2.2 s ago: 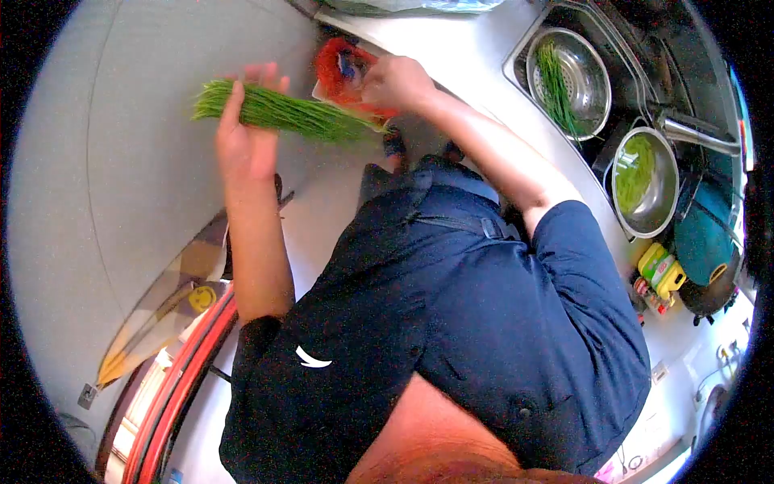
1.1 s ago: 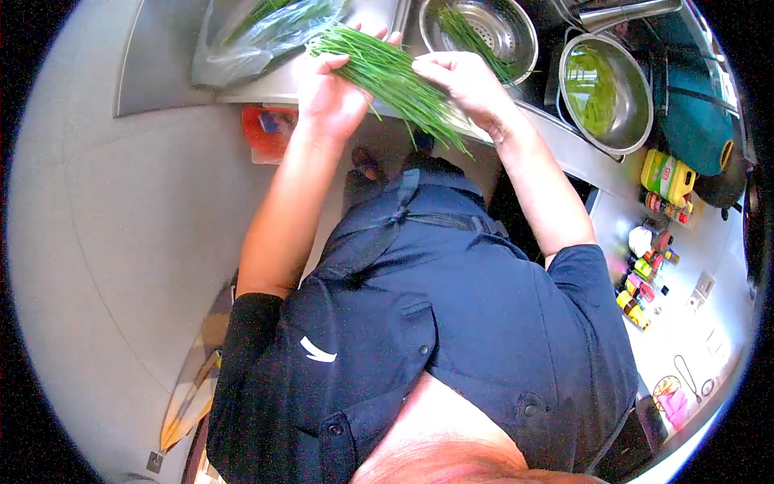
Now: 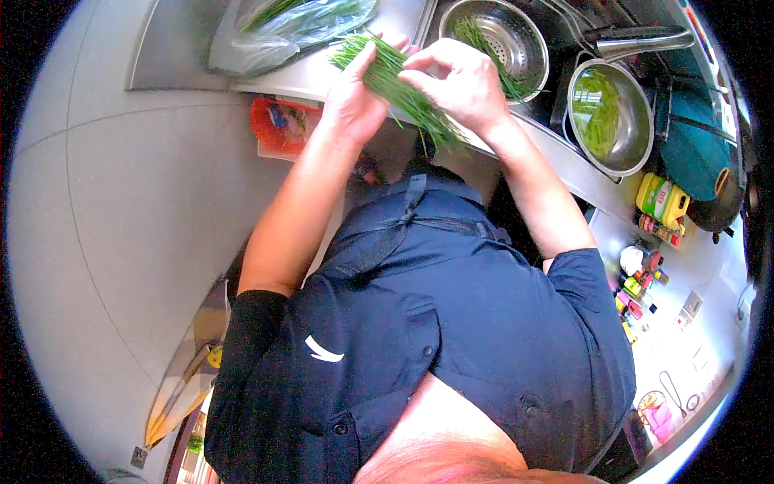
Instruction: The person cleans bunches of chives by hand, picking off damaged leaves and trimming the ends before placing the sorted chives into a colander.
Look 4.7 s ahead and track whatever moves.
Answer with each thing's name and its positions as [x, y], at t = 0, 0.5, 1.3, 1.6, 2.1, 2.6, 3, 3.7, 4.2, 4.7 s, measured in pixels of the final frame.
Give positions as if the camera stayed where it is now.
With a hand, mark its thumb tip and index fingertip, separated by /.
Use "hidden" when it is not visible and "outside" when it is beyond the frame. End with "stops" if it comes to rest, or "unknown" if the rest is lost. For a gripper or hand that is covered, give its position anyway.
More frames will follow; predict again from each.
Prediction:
bunch of green chives: [394, 85] [389, 89] [222, 176] [228, 165] [325, 87] [411, 63] [415, 70] [411, 74] [400, 75] [396, 75]
left hand: [370, 43]/[383, 34] [367, 50]/[379, 40] [167, 194]/[166, 176] [170, 181]/[171, 165] [250, 69]/[263, 46] [329, 24]/[347, 4] [338, 26]/[352, 7] unknown
right hand: [409, 75]/[417, 66] [397, 71]/[406, 64] [295, 138]/[301, 124] [302, 125]/[308, 114] [466, 87]/[459, 80] [517, 117]/[506, 116] [532, 100]/[520, 97] [513, 94]/[500, 88] [503, 95]/[492, 90] [505, 102]/[500, 94]

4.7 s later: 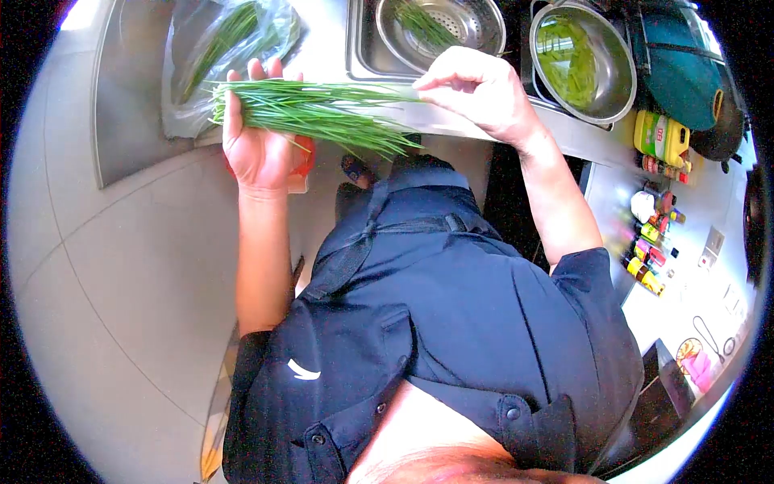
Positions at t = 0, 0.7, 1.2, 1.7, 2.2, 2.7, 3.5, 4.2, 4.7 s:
bunch of green chives: [307, 110] [311, 110] [314, 110] [313, 117] [310, 105] [302, 109] [258, 165] [222, 268] [212, 271]
right hand: [431, 95]/[425, 87] [415, 99]/[413, 86] [423, 85]/[420, 73] [412, 76]/[411, 72] [443, 75]/[437, 74] [414, 99]/[407, 96] [346, 109]/[343, 111] [265, 166]/[266, 165] [266, 169]/[269, 155]

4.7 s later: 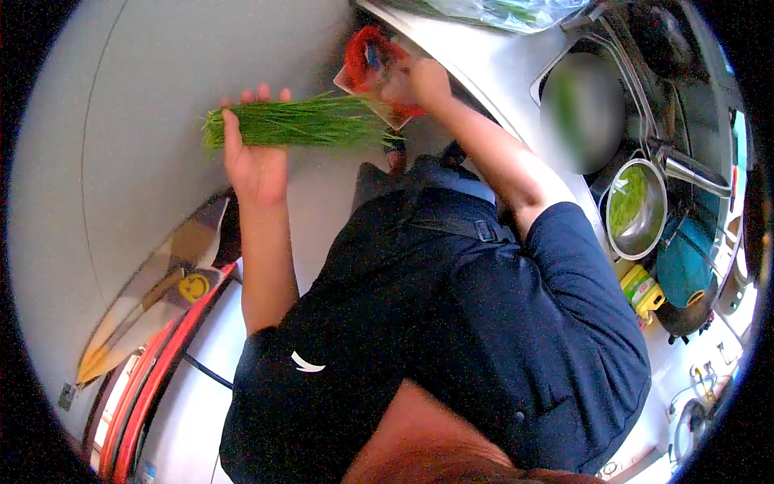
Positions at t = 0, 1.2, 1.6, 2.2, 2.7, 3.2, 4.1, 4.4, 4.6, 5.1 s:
bunch of green chives: [294, 123] [619, 129] [618, 120] [616, 110] [615, 116] [613, 123] [612, 131] [609, 133] [611, 132] [614, 120]
left hand: [224, 114]/[228, 101] [610, 76]/[610, 67] [612, 70]/[616, 65] [607, 68]/[607, 62] [612, 83]/[614, 73] [614, 99]/[614, 82] [620, 102]/[615, 87] [619, 104]/[616, 88] [616, 101]/[612, 84] [614, 89]/[613, 77]
right hand: [397, 83]/[406, 74] [630, 191]/[623, 185] [625, 180]/[621, 178] [624, 158]/[631, 159] [631, 158]/[633, 160] [623, 155]/[621, 154] [626, 153]/[625, 149] [625, 150]/[621, 146] [633, 155]/[631, 151] [626, 168]/[628, 163]

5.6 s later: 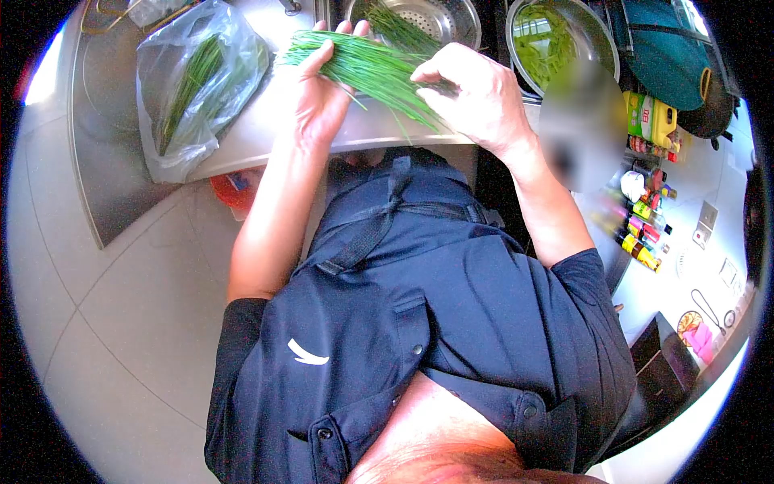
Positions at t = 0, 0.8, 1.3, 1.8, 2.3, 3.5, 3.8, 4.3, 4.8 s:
bunch of green chives: [368, 69] [366, 66] [371, 74] [345, 77] [287, 121] [217, 149] [305, 64] [341, 47] [334, 49]
left hand: [330, 41]/[329, 21] [331, 41]/[326, 20] [341, 46]/[330, 26] [304, 52]/[297, 32] [235, 108]/[224, 78] [162, 171]/[151, 158] [237, 63]/[226, 50] [282, 33]/[268, 18] [273, 40]/[261, 27]
right hand: [426, 87]/[428, 76] [432, 75]/[437, 70] [433, 66]/[440, 61] [434, 49]/[439, 45] [387, 62]/[389, 53] [316, 138]/[314, 140] [377, 108]/[364, 100] [401, 79]/[388, 80] [383, 87]/[376, 85]

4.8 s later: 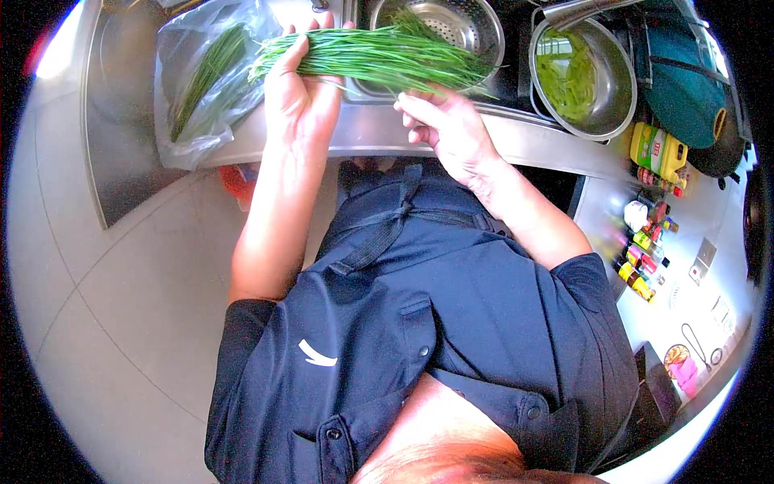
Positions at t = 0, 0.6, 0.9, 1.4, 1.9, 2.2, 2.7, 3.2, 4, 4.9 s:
bunch of green chives: [363, 57] [364, 62] [353, 66] [362, 78] [355, 85] stops
left hand: [303, 40]/[292, 25] [302, 47]/[290, 35] [302, 50]/[294, 44] [319, 53]/[320, 48] [325, 52]/[324, 43] [316, 52]/[320, 50] [310, 63]/[318, 57] [322, 61]/[323, 54] stops
right hand: [405, 101]/[399, 97] [405, 102]/[398, 92] [424, 103]/[420, 72] [394, 111]/[392, 54] [399, 126]/[386, 82] [424, 129]/[424, 81] [415, 121]/[418, 104] [424, 118]/[425, 106] [428, 123]/[424, 113] [418, 115]/[421, 111]

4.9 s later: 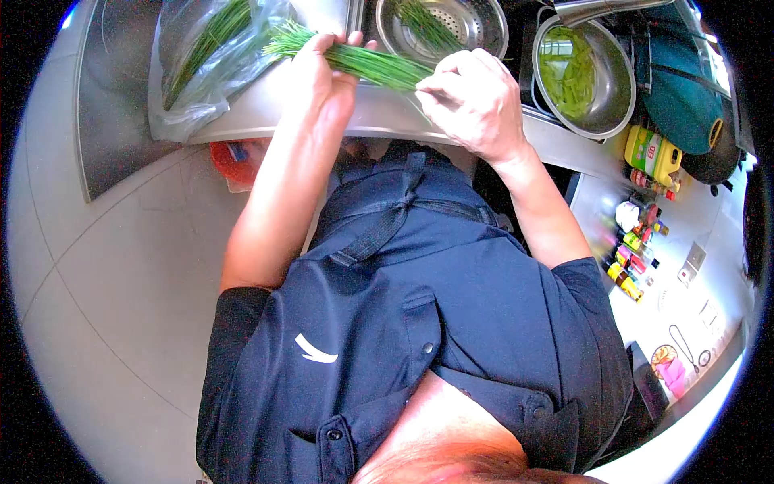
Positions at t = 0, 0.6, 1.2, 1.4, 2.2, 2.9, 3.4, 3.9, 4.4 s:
single chive leaf: hidden hidden hidden hidden hidden hidden hidden [403, 60] [428, 35]
left hand: [329, 37]/[335, 34] [334, 42]/[338, 37] [335, 42]/[339, 42] [338, 42]/[339, 41] [337, 38]/[338, 38] [346, 38]/[343, 35] [348, 38]/[342, 33] [335, 33]/[341, 32] [333, 32]/[338, 36]
right hand: [431, 95]/[435, 90] [439, 83]/[445, 80] [449, 65]/[440, 64] [438, 75]/[433, 67] [439, 75]/[435, 64] [435, 73]/[436, 67] [442, 71]/[438, 68] [459, 63]/[450, 57] [512, 33]/[500, 21]

